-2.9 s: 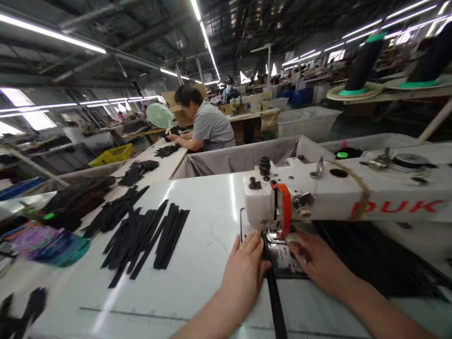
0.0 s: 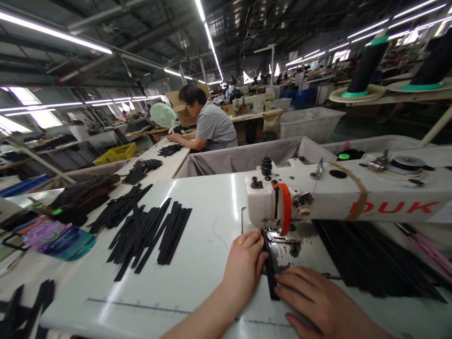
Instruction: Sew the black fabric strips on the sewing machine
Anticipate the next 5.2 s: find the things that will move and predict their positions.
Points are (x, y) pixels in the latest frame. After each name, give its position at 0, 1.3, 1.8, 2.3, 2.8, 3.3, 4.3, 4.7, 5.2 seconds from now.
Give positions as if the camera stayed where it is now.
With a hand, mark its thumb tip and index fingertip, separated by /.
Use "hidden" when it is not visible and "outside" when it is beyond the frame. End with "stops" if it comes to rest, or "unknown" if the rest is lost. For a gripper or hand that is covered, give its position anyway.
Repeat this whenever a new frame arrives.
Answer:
black fabric strip: (269, 261) (263, 238) (255, 243) (200, 248) (188, 238) stops
black fabric strip: hidden hidden hidden hidden (280, 283) (271, 299) (275, 291) stops
left hand: (264, 253)/(269, 243) (262, 248)/(268, 253) (274, 254)/(259, 226) (224, 249)/(219, 234) (262, 246)/(258, 257) (258, 256)/(265, 252) (261, 255)/(270, 245) (262, 255)/(268, 244) (261, 252)/(267, 242)
right hand: (290, 308)/(275, 293) (277, 258)/(268, 248) (327, 228)/(327, 229) unknown

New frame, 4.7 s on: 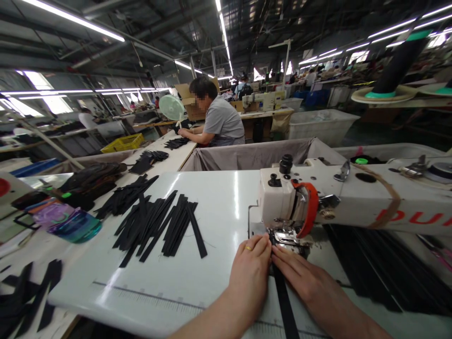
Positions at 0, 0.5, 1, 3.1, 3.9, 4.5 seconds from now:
black fabric strip: (282, 292) (284, 291) (277, 263) (268, 236) (278, 275) (277, 271)
right hand: (298, 272)/(270, 255) (293, 266)/(269, 252) (298, 286)/(283, 288) (296, 261)/(279, 248) (284, 283)/(274, 262) (286, 285)/(274, 261)

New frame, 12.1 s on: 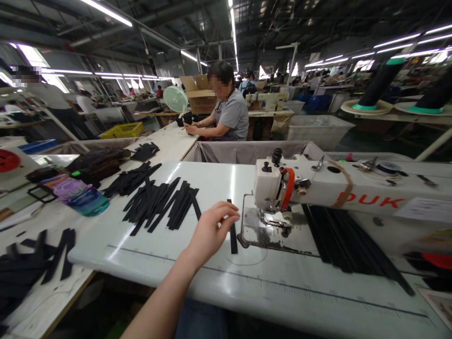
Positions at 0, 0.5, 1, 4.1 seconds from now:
left hand: (238, 219)/(244, 225) (257, 218)/(260, 224) (258, 213)/(258, 218) (256, 215)/(261, 221)

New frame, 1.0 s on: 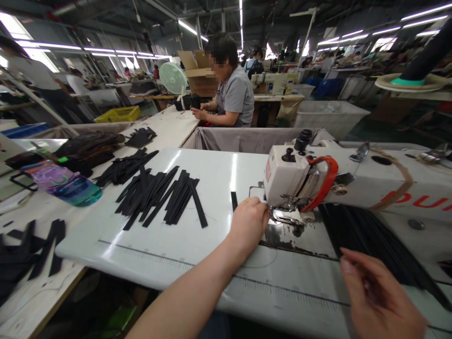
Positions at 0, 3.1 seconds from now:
right hand: (344, 264)/(342, 253) (295, 236)/(291, 227)

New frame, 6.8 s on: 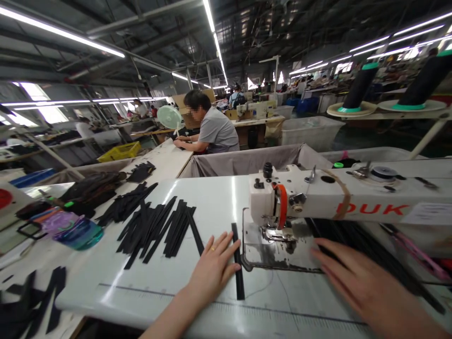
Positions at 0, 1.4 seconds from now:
black fabric strip: (237, 261) (268, 265)
left hand: (236, 261)/(241, 242) (265, 270)/(267, 243)
right hand: (334, 270)/(312, 255) (280, 276)/(268, 268)

